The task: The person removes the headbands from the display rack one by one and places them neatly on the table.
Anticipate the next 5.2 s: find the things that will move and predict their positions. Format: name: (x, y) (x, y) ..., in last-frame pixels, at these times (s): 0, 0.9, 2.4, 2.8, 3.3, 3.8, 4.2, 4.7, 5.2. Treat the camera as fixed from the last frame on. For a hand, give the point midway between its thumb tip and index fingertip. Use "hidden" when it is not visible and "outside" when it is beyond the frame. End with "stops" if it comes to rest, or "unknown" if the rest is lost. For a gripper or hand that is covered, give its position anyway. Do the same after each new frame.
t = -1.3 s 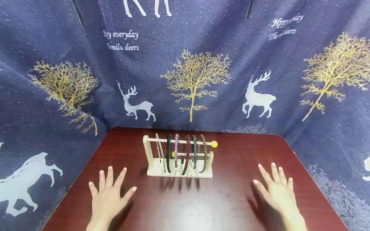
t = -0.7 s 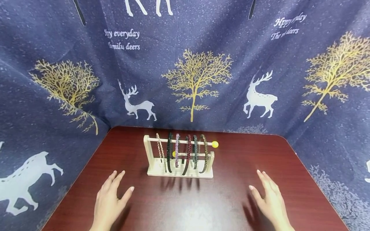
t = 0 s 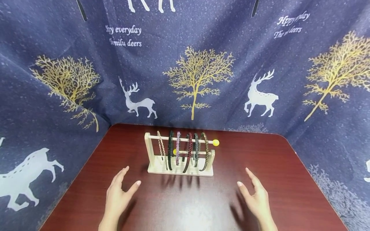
gold beaded headband: (207, 151) (207, 151) (207, 151) (207, 150) (211, 146) (223, 142) (231, 139) (228, 137) (228, 138)
left hand: (132, 175) (143, 169) (153, 166) stops
right hand: (243, 177) (219, 170) (205, 171) (205, 170) (207, 166) (219, 163) (228, 158) (228, 153) (225, 150)

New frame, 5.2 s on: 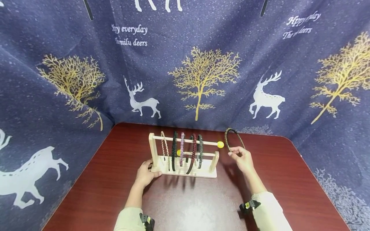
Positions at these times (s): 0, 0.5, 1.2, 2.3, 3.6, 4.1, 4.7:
right hand: (230, 152) (229, 152) (224, 153) (226, 152) (221, 159) (213, 160) (201, 161)

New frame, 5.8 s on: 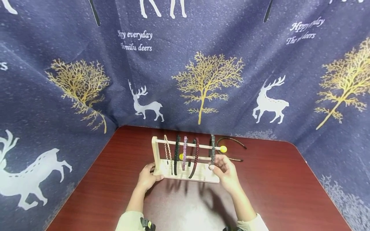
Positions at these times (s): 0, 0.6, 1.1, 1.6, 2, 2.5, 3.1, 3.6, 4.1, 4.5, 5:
dark gray beaded headband: (213, 150) (227, 148) (232, 148) (240, 149) (249, 150) (258, 149) (264, 150) (264, 152) (263, 155) (262, 157) (257, 154)
right hand: (212, 164) (225, 164) (229, 164) (238, 164) (247, 163) (256, 160) (260, 158) (258, 157) (253, 160) (252, 159) (247, 157)

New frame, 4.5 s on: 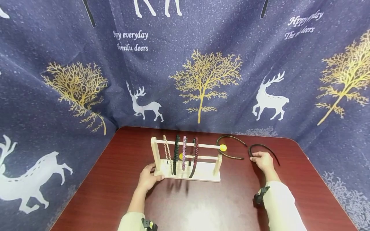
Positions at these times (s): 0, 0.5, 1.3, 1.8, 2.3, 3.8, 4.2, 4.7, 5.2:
right hand: (252, 157) (248, 155) (246, 157) (241, 163) (239, 166) (207, 165) (198, 164) (193, 169) (196, 166)

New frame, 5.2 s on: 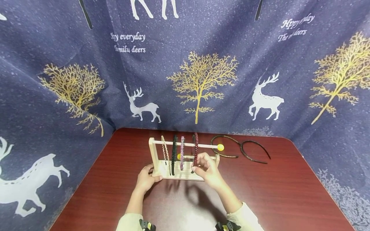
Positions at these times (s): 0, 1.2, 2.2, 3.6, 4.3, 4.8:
dark red beaded headband: (196, 151) (221, 139) (241, 138) (241, 160) (236, 167) (235, 171)
right hand: (194, 166) (220, 159) (238, 158) (239, 177) (233, 181) (232, 184)

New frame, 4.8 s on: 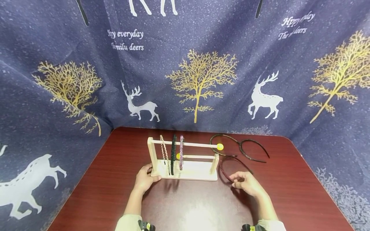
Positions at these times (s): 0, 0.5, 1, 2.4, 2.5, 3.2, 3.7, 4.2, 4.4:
right hand: (231, 183) (232, 185) (230, 186) (206, 178) (205, 177) (194, 172) (187, 167) (179, 165) (179, 167)

